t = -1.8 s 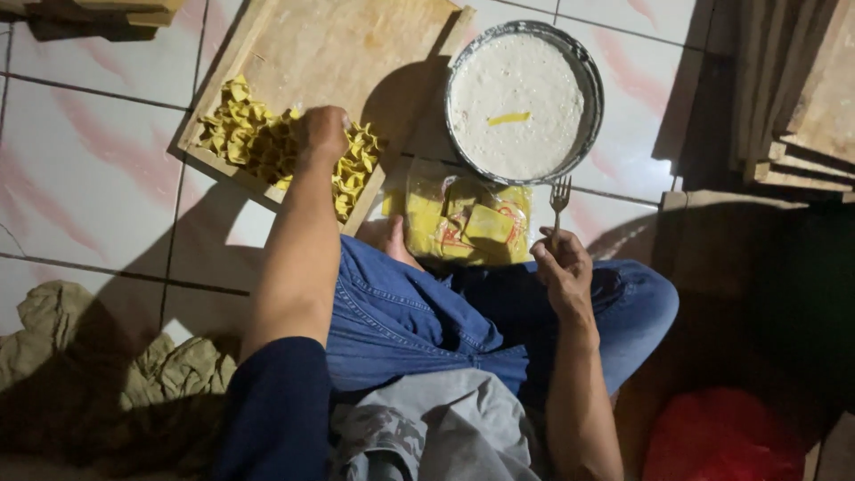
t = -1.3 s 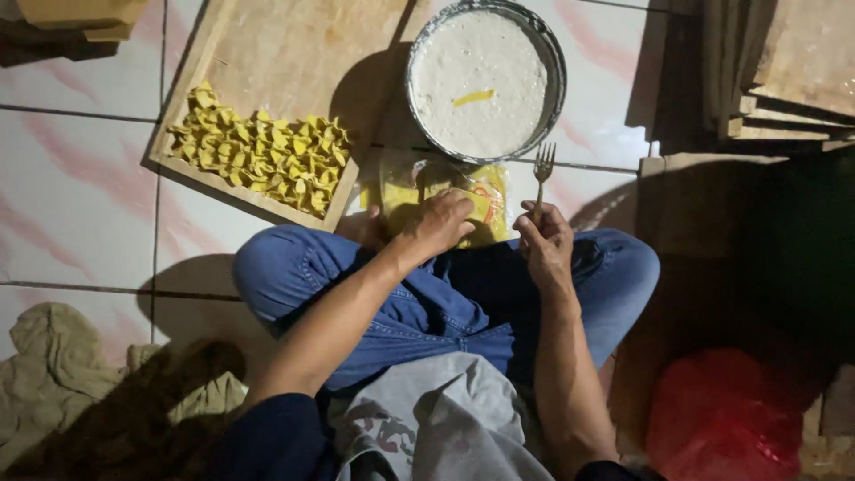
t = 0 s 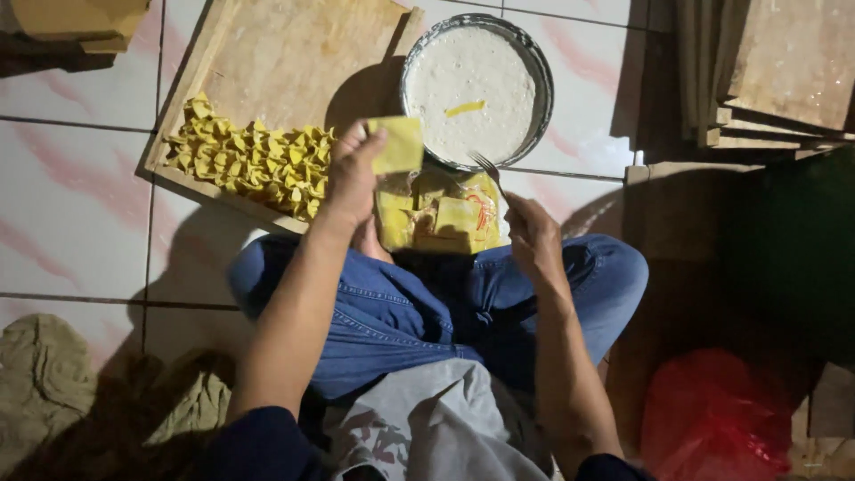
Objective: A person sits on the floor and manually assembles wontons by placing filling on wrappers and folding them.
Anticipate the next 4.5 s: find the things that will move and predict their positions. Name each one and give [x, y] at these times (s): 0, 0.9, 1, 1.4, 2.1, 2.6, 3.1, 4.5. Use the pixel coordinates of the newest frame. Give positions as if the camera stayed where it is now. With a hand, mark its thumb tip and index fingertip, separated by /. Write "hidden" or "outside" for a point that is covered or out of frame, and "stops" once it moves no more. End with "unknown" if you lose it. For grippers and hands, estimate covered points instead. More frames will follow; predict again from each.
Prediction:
metal fork: [496, 180] [465, 154] [459, 156] [446, 147] [397, 162] [423, 169] [428, 163] [401, 180]
yellow wonton wrapper: [395, 144] [372, 130] [372, 129] [368, 130] [379, 141] [377, 144] [390, 154] [375, 144]
left hand: [386, 127]/[388, 124] [363, 106]/[368, 118] [364, 107]/[368, 119] [358, 109]/[362, 117] [359, 128]/[373, 129] [371, 122]/[378, 131] [389, 127]/[391, 146] [358, 122]/[373, 124]
right hand: [514, 227]/[505, 191] [488, 179]/[475, 171] [485, 180]/[472, 179] [468, 160]/[461, 147] [423, 196]/[414, 176] [459, 196]/[451, 185] [470, 179]/[456, 176] [421, 207]/[413, 197]

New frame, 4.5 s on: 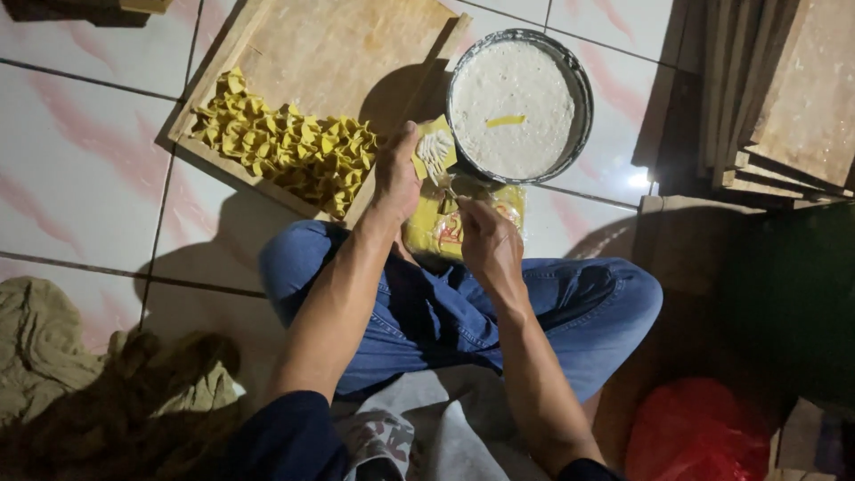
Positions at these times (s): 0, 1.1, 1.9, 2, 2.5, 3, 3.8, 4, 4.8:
metal fork: [445, 184] [505, 184] [521, 193] [508, 200] [497, 215] [484, 209] [501, 203] [508, 207] [552, 231]
yellow wonton wrapper: [434, 147] [456, 199] [454, 183] [454, 180] [443, 177] [446, 171] [464, 200] [467, 208] [496, 227]
left hand: [415, 122]/[426, 126] [470, 176]/[466, 194] [445, 150]/[451, 161] [454, 150]/[461, 157] [440, 145]/[445, 159] [434, 138]/[439, 149] [455, 173]/[457, 184] [463, 177]/[467, 185] [484, 263]/[484, 209]
right hand: [462, 213]/[454, 202] [531, 182]/[523, 183] [553, 209]/[549, 206] [537, 218]/[531, 213] [517, 238]/[512, 231] [503, 232]/[499, 222] [484, 226]/[495, 217] [497, 224]/[501, 215] [506, 238]/[521, 221]

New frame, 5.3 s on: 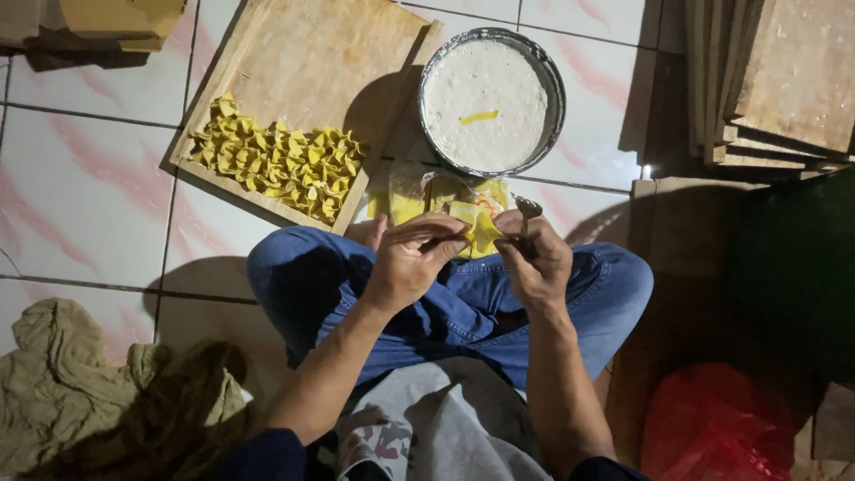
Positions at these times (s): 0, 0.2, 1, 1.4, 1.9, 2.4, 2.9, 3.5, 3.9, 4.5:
metal fork: [526, 219] [519, 225] [513, 220] [500, 207] [484, 201] [489, 219] stops
yellow wonton wrapper: [482, 232] [480, 237] [462, 257] [462, 257] [379, 162] [307, 121] hidden hidden hidden hidden
left hand: [470, 239]/[463, 232] [476, 237]/[469, 231] [453, 257]/[455, 252] [452, 254]/[471, 231] [364, 168]/[374, 181] [294, 124]/[306, 121] [303, 125]/[306, 123] [307, 128]/[308, 127] [315, 132]/[312, 126] [385, 156]/[375, 159]
right hand: [493, 238]/[498, 230] [483, 241]/[492, 235] [467, 259]/[486, 231] [469, 252]/[486, 223] [469, 244]/[478, 214] [485, 259]/[482, 235] stops

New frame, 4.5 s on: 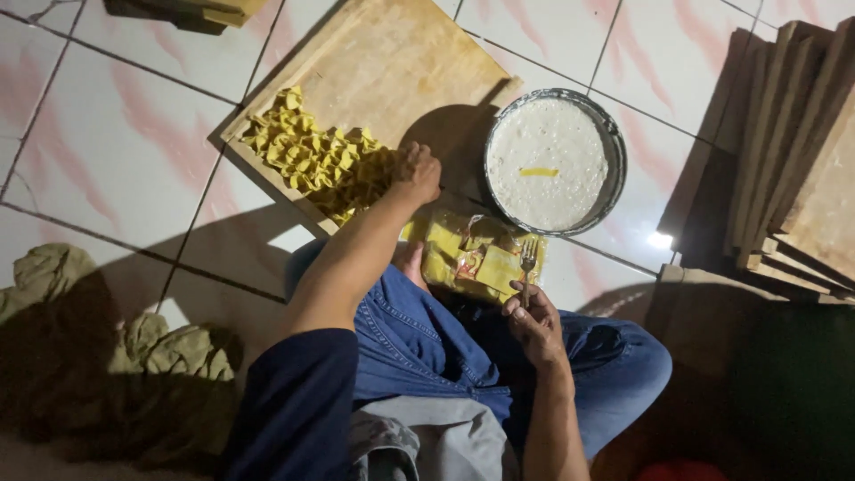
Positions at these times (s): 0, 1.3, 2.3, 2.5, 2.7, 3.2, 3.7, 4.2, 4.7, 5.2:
metal fork: [526, 270] [563, 269] [538, 265] [547, 244] [533, 209] [529, 199] [517, 203] [491, 193] [512, 210] [522, 196]
yellow wonton wrapper: [500, 269] [507, 264] [488, 176] [470, 168] [464, 166] [470, 163] [467, 160] [481, 174] [474, 162] [487, 178]
left hand: [435, 182]/[425, 182] [506, 281]/[506, 279] [486, 151]/[483, 155] [459, 143]/[454, 149] [460, 142]/[450, 142] [461, 141]/[456, 145] [460, 139]/[460, 145] [463, 148]/[474, 159] [463, 141]/[469, 149] [482, 152]/[486, 163]
right hand: [516, 310]/[516, 284] [546, 302]/[543, 280] [533, 289]/[523, 282] [551, 284]/[550, 259] [551, 241]/[538, 221] [551, 233]/[534, 215] [531, 223]/[521, 211] [513, 234]/[510, 214] [530, 243]/[524, 226] [541, 222]/[534, 211]

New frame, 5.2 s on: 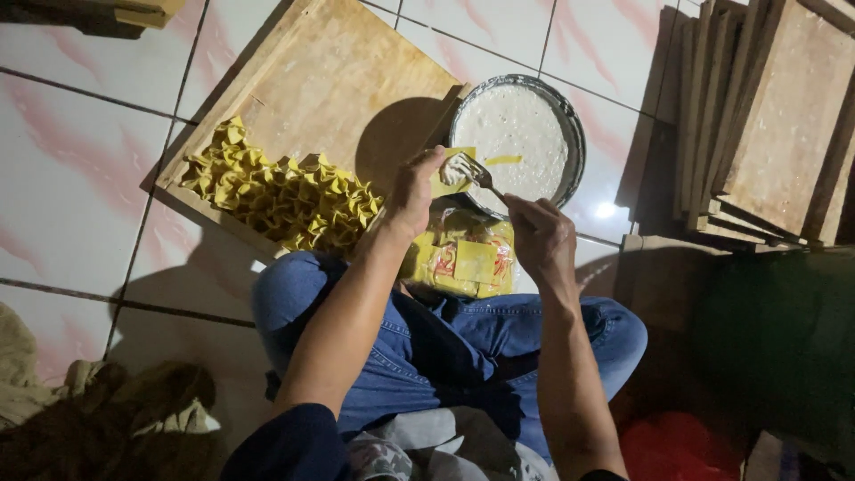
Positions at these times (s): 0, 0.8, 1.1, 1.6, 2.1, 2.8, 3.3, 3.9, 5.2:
metal fork: [490, 186] [484, 191] [485, 188] [467, 195] [459, 204] [488, 202] [499, 199] [538, 180] [501, 215]
yellow wonton wrapper: [453, 171] [430, 151] [433, 150] [436, 147] [447, 154] [441, 159] [466, 207] [470, 200] [463, 176]
left hand: [445, 144]/[450, 155] [414, 132]/[420, 139] [416, 130]/[424, 137] [418, 127]/[422, 125] [428, 137]/[435, 137] [421, 133]/[429, 146] [487, 184]/[480, 207] [470, 177]/[466, 204] [452, 149]/[455, 159]
right hand: [512, 209]/[504, 199] [501, 211]/[492, 204] [508, 220]/[502, 206] [491, 227]/[482, 212] [478, 236]/[472, 218] [513, 230]/[506, 218] [533, 202]/[524, 203] [573, 195]/[570, 191] [501, 235]/[511, 218]

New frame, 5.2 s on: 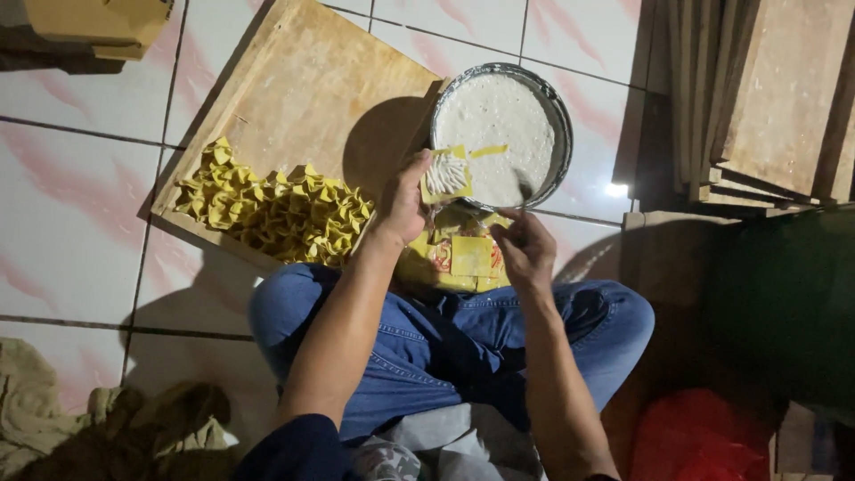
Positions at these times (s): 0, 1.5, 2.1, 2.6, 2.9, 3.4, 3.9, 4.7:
metal fork: [489, 210] [527, 164] [543, 183] [507, 163] [526, 197] [544, 240] [537, 237] [553, 227]
yellow wonton wrapper: [445, 175] [478, 188] [477, 206] [478, 213] [420, 165] [283, 157] hidden hidden
left hand: [430, 149]/[436, 159] [476, 192]/[473, 186] [474, 206]/[473, 203] [465, 215]/[482, 210] [419, 172]/[424, 161] [279, 158]/[280, 152] [280, 170]/[284, 166] [477, 274]/[474, 265]
right hand: [492, 229]/[499, 212] [487, 189]/[497, 179] [479, 205]/[502, 181] [472, 210]/[495, 183] [505, 233]/[514, 212] [526, 272]/[532, 251] [522, 271]/[526, 249] [534, 257]/[536, 244]

